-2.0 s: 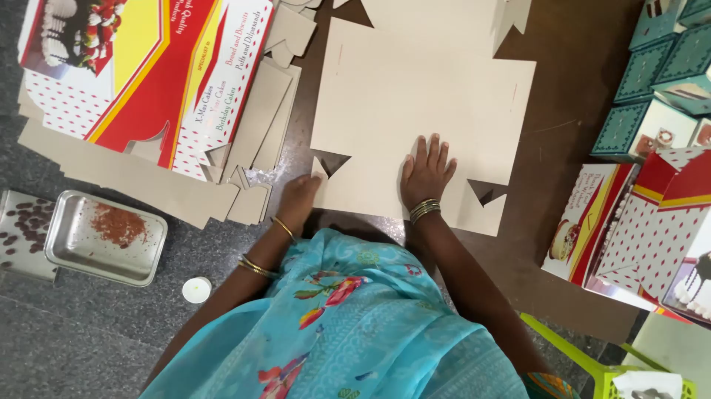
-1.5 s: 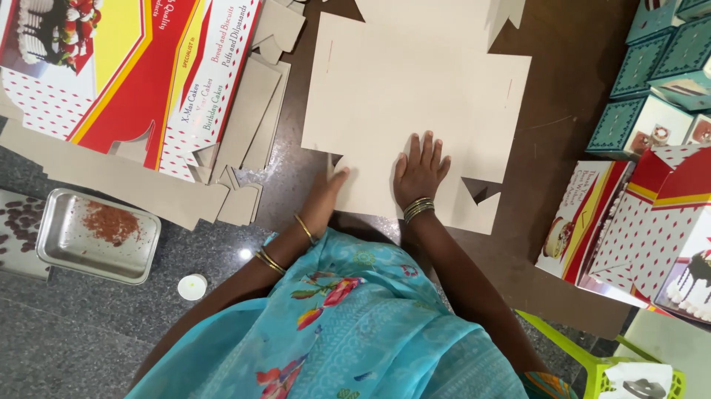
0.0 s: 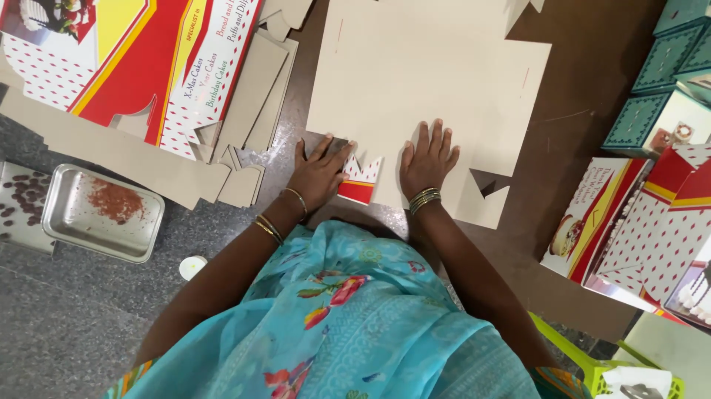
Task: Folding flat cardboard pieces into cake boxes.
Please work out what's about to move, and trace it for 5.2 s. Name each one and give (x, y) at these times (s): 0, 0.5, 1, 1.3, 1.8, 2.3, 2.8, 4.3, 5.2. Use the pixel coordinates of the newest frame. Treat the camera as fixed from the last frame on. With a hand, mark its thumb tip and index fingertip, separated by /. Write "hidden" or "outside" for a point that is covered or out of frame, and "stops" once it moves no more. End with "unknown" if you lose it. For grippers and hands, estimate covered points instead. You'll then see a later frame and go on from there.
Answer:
die-cut cardboard cake box blank: (431, 64) (428, 69) (435, 73) (439, 74) (445, 71) (444, 66) (443, 58) (441, 41) (476, 56)
left hand: (345, 176)/(351, 143) (348, 181)/(347, 148) (352, 175)/(356, 150) (348, 167)/(358, 151) (354, 163)/(362, 144) (355, 166)/(359, 124) (352, 175)/(358, 123) (339, 64)/(335, 77) (432, 121)/(393, 86)
right hand: (409, 145)/(425, 123) (407, 145)/(425, 126) (355, 168)/(391, 130) (349, 169)/(389, 126) (351, 177)/(378, 133) (348, 188)/(376, 136) (347, 190)/(376, 136) (349, 199)/(349, 145) (359, 160)/(367, 129)

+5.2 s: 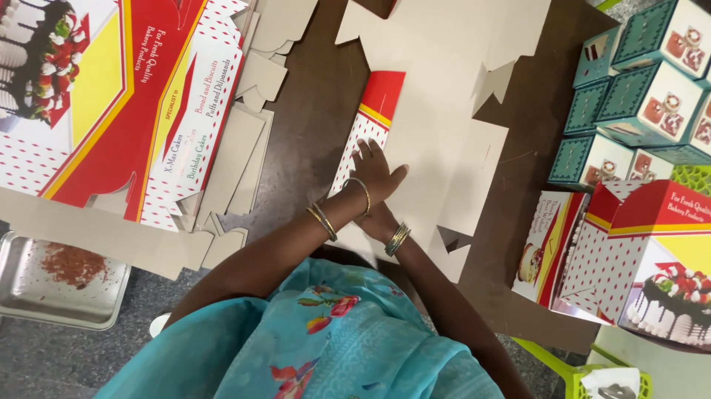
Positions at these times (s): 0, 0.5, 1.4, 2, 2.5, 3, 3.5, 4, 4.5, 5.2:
die-cut cardboard cake box blank: (438, 111) (439, 104) (446, 95) (442, 98) (443, 104) (441, 103) stops
left hand: (406, 168)/(368, 139) (403, 176)/(374, 147) (368, 162)/(367, 145) (363, 166)/(368, 138) (363, 166)/(366, 141) (358, 155)/(357, 127) (361, 148)/(358, 113) (357, 164)/(355, 123) (351, 180)/(351, 137) (349, 179)/(354, 146)
right hand: (344, 209)/(348, 180) (410, 197)/(403, 190) (370, 130)/(366, 107) (373, 129)/(367, 99) (363, 119)/(371, 87) (371, 117)/(374, 77) stops

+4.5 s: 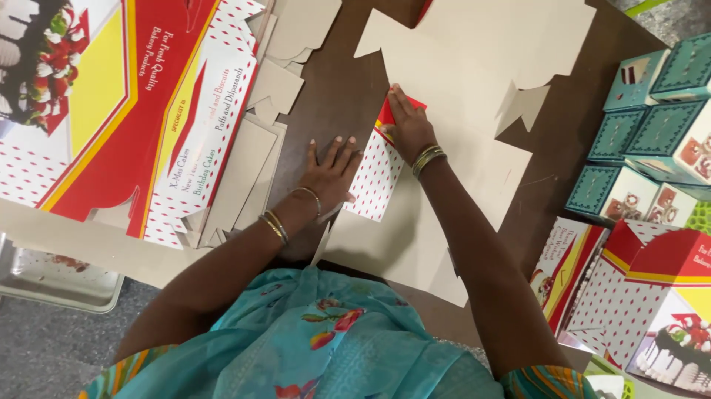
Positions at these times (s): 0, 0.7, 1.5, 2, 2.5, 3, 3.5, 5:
die-cut cardboard cake box blank: (458, 122) (460, 122) (453, 126) (437, 129) (419, 129) (430, 137) (425, 132) (417, 133)
left hand: (355, 196)/(359, 152) (352, 195)/(361, 162) (391, 199)/(371, 150) (328, 134)/(325, 116) (315, 135)/(308, 119) (385, 199)/(395, 174) (420, 231)/(399, 207) (421, 213)/(411, 204)
right hand: (383, 131)/(391, 90) (381, 129)/(390, 90) (421, 132)/(428, 110) (443, 217)/(448, 202) (444, 221)/(451, 200) (493, 247)/(492, 239) (441, 283)/(458, 251) (442, 259)/(437, 262)

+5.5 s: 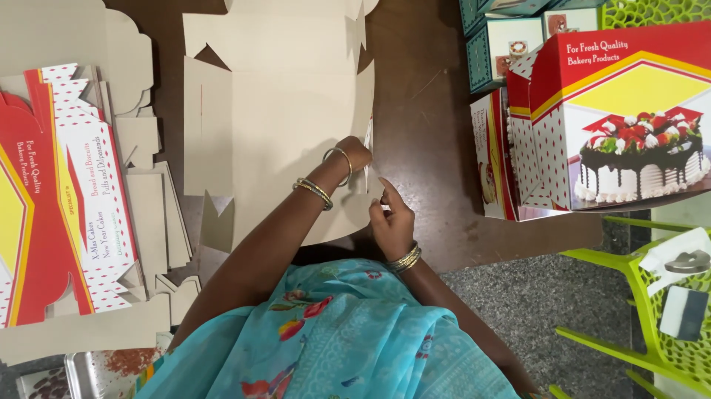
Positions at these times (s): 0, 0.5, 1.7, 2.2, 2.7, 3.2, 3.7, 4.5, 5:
left hand: (365, 157)/(358, 161) (369, 156)/(358, 168) (367, 156)/(359, 169) (364, 154)/(357, 175) (361, 172)/(354, 181) (366, 160)/(358, 177) (354, 150)/(349, 168) (357, 155)/(353, 176) (357, 154)/(352, 174)
right hand: (375, 203)/(381, 178) (369, 192)/(369, 169) (381, 176)/(381, 160) (360, 184)/(373, 158) (369, 196)/(373, 167) (363, 195)/(368, 166) (358, 205)/(355, 177) (358, 181)/(359, 185) (353, 166)/(354, 170)

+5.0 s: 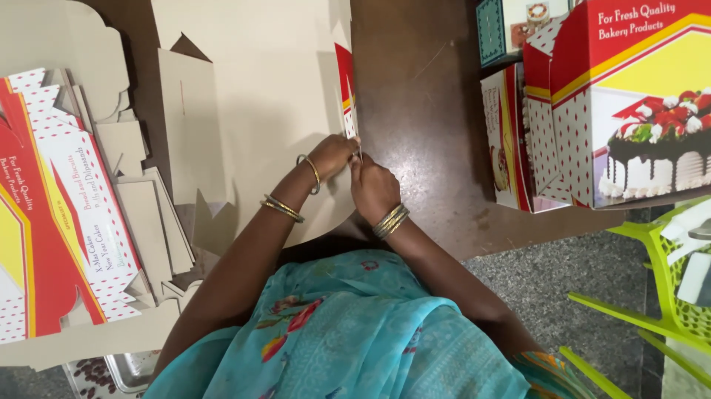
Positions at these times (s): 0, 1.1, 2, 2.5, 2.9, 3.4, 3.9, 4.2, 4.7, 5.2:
die-cut cardboard cake box blank: (270, 89) (277, 99) (285, 90) (282, 88) (286, 91) stops
left hand: (359, 141)/(356, 162) (351, 169)/(347, 175) (345, 160)/(342, 156) (345, 156)/(342, 166) (351, 154)/(348, 160) (351, 160)/(353, 163) (353, 158)/(353, 163) (356, 161)/(353, 160) stops
right hand: (354, 159)/(356, 162) (348, 202)/(347, 189) (371, 18)/(376, 48) (373, 42)/(374, 41) (368, 87)/(367, 76) (365, 109)/(367, 114) (371, 106)/(375, 130) (374, 105)/(377, 123) (382, 109)/(381, 121) (394, 27)/(400, 55)

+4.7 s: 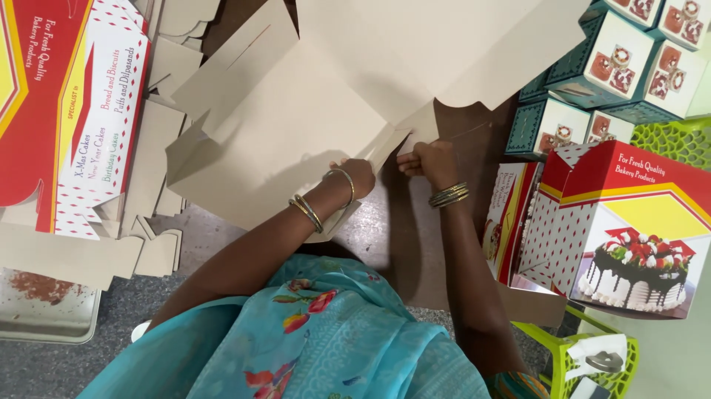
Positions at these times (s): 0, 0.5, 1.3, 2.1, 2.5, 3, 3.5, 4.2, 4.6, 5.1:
die-cut cardboard cake box blank: (342, 89) (340, 92) (333, 93) (344, 99) stops
left hand: (370, 178)/(363, 178) (369, 180)/(364, 177) (376, 173)/(363, 180) (380, 173)/(368, 177) (382, 172)/(367, 176) (383, 175)/(366, 178) (385, 177)/(369, 178) (385, 172)/(371, 178) (381, 175)/(373, 180) (374, 185)/(374, 181)
right hand: (418, 146)/(411, 155) (456, 88)/(447, 111) (424, 88)/(426, 92) (420, 132)/(416, 136) (413, 135)/(406, 145) (423, 130)/(411, 139) (427, 123)/(411, 128) (412, 137)/(407, 142) (406, 139)/(408, 145) (398, 136)/(396, 154)

